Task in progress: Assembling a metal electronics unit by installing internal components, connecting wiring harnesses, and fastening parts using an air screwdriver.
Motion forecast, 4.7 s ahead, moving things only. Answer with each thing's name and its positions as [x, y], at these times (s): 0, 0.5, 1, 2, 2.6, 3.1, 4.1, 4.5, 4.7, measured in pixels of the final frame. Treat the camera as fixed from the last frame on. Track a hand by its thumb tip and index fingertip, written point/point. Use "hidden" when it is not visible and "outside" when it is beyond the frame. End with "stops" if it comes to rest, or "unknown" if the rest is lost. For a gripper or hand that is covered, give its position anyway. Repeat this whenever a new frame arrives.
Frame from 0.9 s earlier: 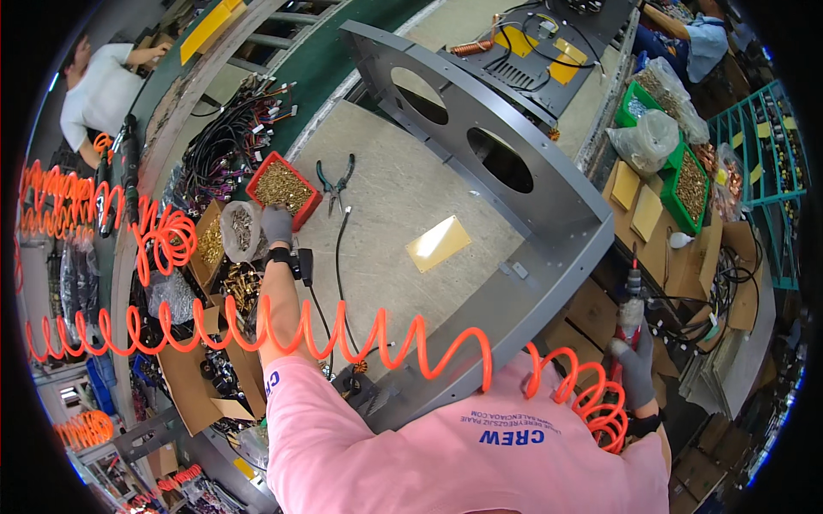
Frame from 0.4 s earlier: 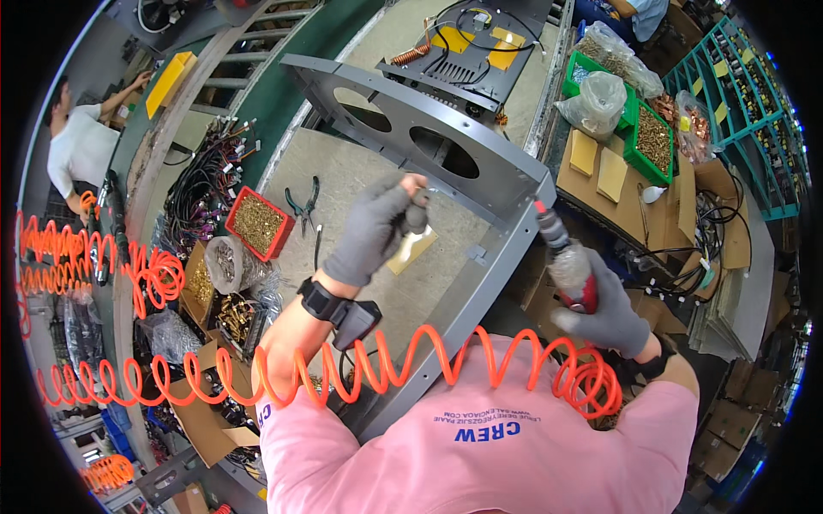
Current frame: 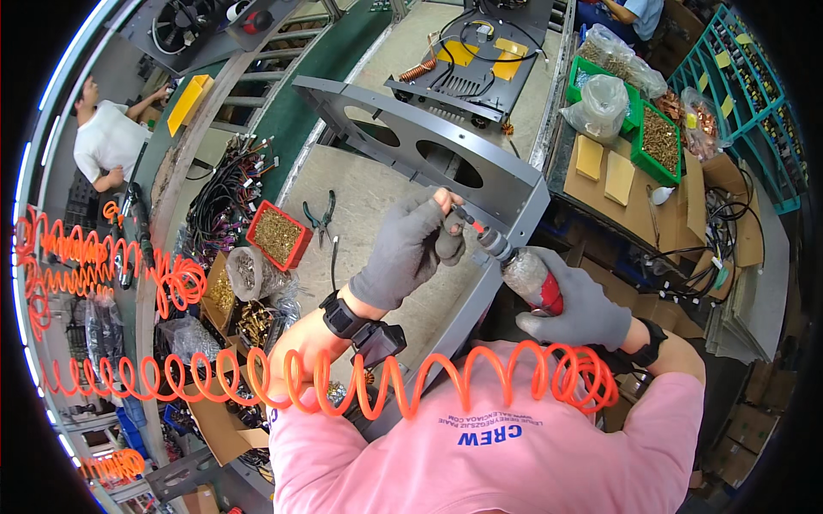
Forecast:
red and grey air screwdriver: [526, 274] [528, 275] [538, 277] [556, 339] [496, 368] [491, 366] [515, 365] [522, 371] [523, 371]
yellow rectangular insulating sheet: [423, 256] [423, 256] [423, 256] [402, 252] [195, 268] [366, 344] [434, 337] [456, 330] [460, 334]
small brass screw: [454, 207] [459, 211] [468, 197] [508, 282] [449, 322] [438, 323] hidden hidden hidden
left hand: [439, 191]/[458, 201] [449, 195]/[466, 207] [423, 195]/[440, 183] [386, 254]/[382, 236] [146, 274]/[156, 248] [348, 350]/[349, 326] [408, 367]/[417, 336] [418, 369]/[431, 337] [421, 370]/[438, 344]
right hand: [527, 322]/[526, 253] [530, 321]/[528, 253] [537, 328]/[534, 261] [556, 373]/[556, 323] [498, 406]/[500, 364] [498, 402]/[496, 362] [514, 400]/[513, 351] stops

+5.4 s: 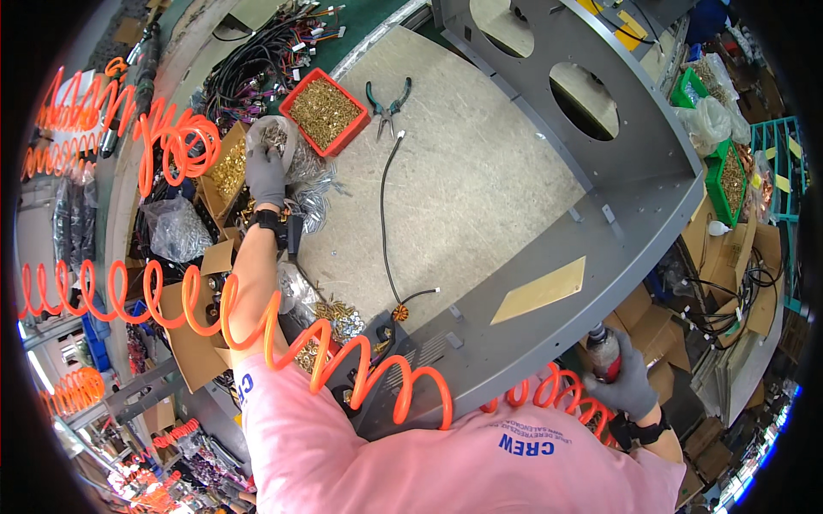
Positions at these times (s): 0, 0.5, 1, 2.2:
yellow rectangular insulating sheet: [541, 290] [541, 290] [541, 290] [573, 269]
left hand: [277, 150]/[272, 146] [279, 154]/[277, 153] [334, 126]/[335, 132] [567, 271]/[563, 266]

